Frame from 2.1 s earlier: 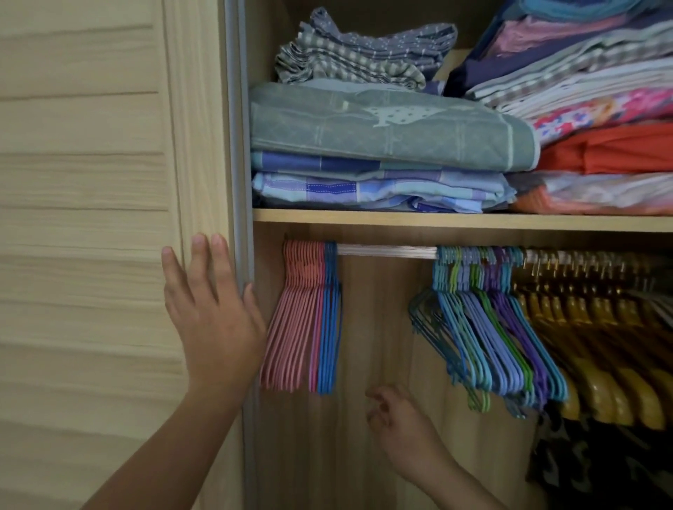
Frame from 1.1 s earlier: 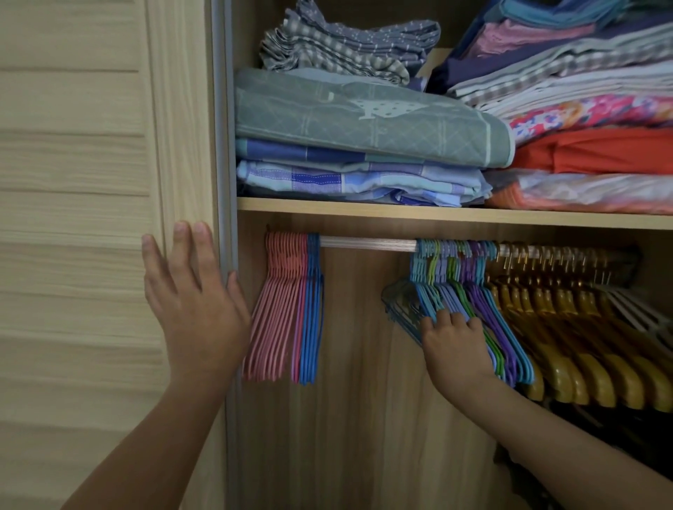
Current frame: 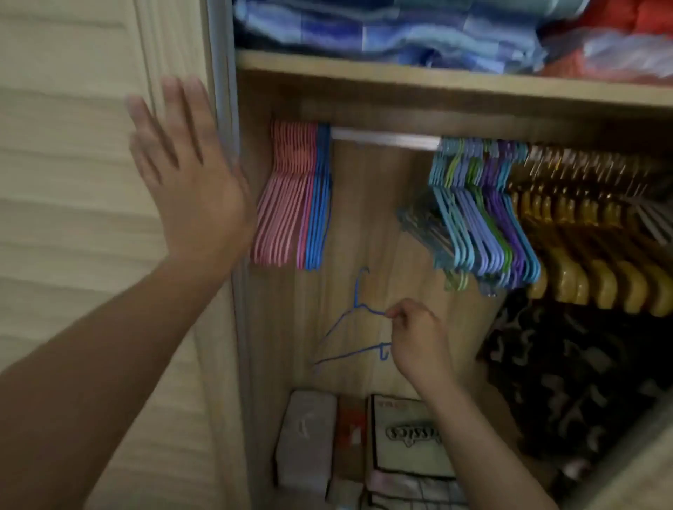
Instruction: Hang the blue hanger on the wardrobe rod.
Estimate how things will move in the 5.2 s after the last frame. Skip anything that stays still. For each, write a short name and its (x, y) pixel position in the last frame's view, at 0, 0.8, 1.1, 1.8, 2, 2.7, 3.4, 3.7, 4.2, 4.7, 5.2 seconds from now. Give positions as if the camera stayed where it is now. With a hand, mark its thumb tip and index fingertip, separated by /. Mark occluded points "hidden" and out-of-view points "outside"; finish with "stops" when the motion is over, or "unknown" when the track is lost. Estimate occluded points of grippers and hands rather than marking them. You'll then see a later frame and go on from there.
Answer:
dark blue wire hanger: (360, 328) outside outside outside (319, 494) (373, 201) (332, 200) (341, 199) (333, 207) stops
left hand: (234, 164)/(183, 92) outside outside outside (350, 508)/outside (225, 152)/(162, 84) (222, 133)/(169, 71) (223, 135)/(170, 74) (241, 178)/(253, 124) (268, 216)/(274, 208) (268, 221)/(273, 219)
right hand: (398, 317)/(383, 319) outside/(457, 507) outside outside outside (390, 226)/(376, 261) (316, 219)/(324, 201) (331, 225)/(324, 235) (408, 295)/(404, 284) (541, 264)/(534, 266) (541, 245)/(535, 251)

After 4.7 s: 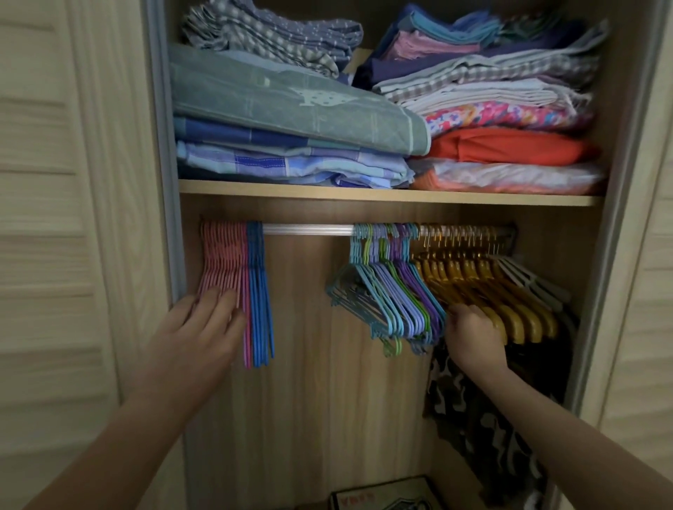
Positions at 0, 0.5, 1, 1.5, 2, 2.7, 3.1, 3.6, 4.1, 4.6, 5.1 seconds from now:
light blue wire hanger: (429, 292) (429, 288) (421, 274) (426, 279) (431, 352) outside outside outside outside (348, 356) (303, 281)
left hand: (217, 323)/(221, 314) (217, 329)/(221, 325) (214, 335)/(215, 338) (213, 329)/(216, 340) (212, 331)/(214, 343) outside outside outside outside (234, 355)/(234, 311) (177, 271)/(126, 214)
right hand: (452, 320)/(447, 323) (447, 305)/(444, 309) (441, 272)/(438, 281) (443, 276)/(436, 269) (467, 320)/(458, 328) outside outside outside outside (383, 412)/(369, 442) (315, 305)/(310, 325)

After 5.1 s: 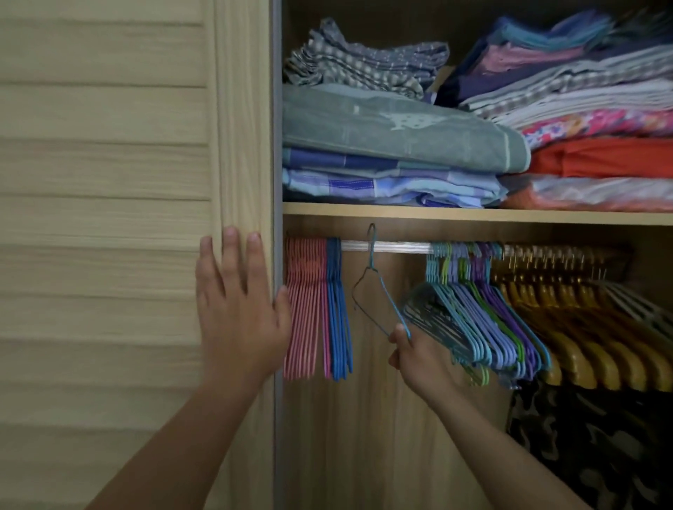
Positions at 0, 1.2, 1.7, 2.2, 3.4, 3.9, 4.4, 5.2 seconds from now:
light blue wire hanger: (379, 298) (359, 315) (348, 318) stops
light blue wire hanger: hidden hidden (533, 324) (534, 315) outside outside outside outside
left hand: (278, 284)/(243, 233) (277, 288)/(243, 245) (268, 298)/(257, 253) (294, 294)/(261, 260) (345, 502)/(324, 443) outside outside outside
right hand: (396, 323)/(389, 343) (376, 362)/(371, 360) (465, 361)/(457, 361) (542, 349)/(546, 349) outside outside outside outside

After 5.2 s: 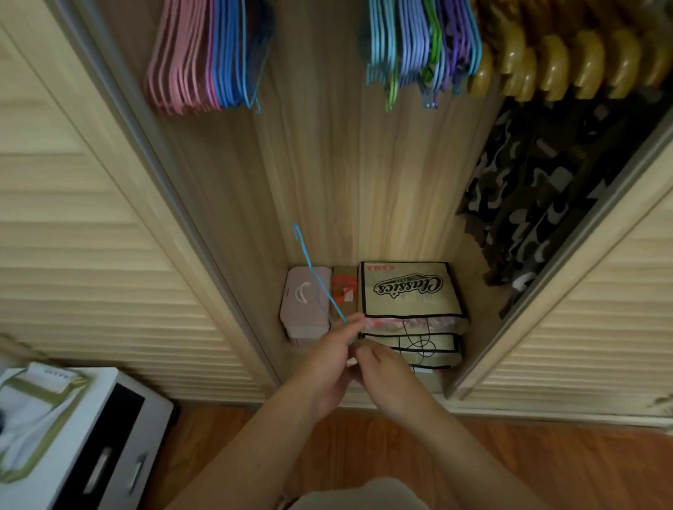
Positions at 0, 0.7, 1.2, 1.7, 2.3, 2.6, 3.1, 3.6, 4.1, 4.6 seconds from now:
light blue wire hanger: (331, 300) (298, 73) (299, 24) (275, 36) (275, 49) stops
light blue wire hanger: hidden hidden hidden hidden outside outside outside outside (337, 285) (244, 349)
left hand: (370, 320)/(378, 320) (55, 3)/outside outside outside outside outside outside outside (81, 34)/outside (245, 384)/(254, 368)
right hand: (357, 343)/(342, 361) (312, 89)/(277, 128) (282, 49)/(277, 57) (248, 62)/(244, 56) (314, 96)/(305, 88) (455, 66)/(455, 58) (463, 40)/(455, 65) outside/(475, 22) (400, 248)/(399, 267) (322, 283)/(317, 300)

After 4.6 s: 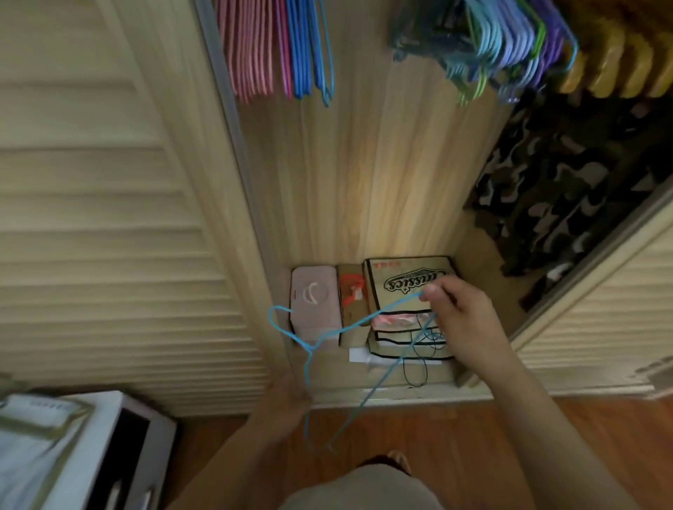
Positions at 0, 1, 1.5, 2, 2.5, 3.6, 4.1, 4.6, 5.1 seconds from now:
light blue wire hanger: (347, 363) (343, 310) (343, 299) (372, 239) outside (334, 46) stops
light blue wire hanger: (563, 32) (563, 32) (563, 32) (563, 32) (563, 32) (563, 32) (548, 17) outside (515, 68)
left hand: (313, 398)/(315, 380) (354, 300)/(370, 309) (356, 297)/(377, 307) (408, 224)/(420, 269) outside outside outside outside outside
right hand: (427, 287)/(422, 305) (371, 339)/(356, 339) (372, 341)/(367, 338) (403, 269)/(391, 295) outside/(391, 40) (503, 77)/(500, 65) (567, 60)/(571, 60) outside outside

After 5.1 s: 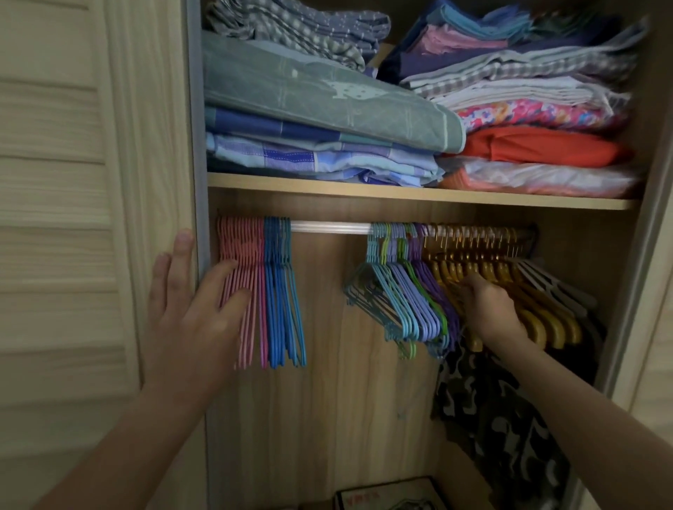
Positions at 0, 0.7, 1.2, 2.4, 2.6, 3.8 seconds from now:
light blue wire hanger: (436, 326) outside outside outside (361, 413) (298, 305)
left hand: (223, 301)/(230, 297) outside outside outside/(328, 504) (231, 389)/(212, 333) (204, 316)/(161, 259)
right hand: (466, 291)/(462, 287) outside outside outside (410, 439)/(395, 478) (330, 336)/(325, 336)

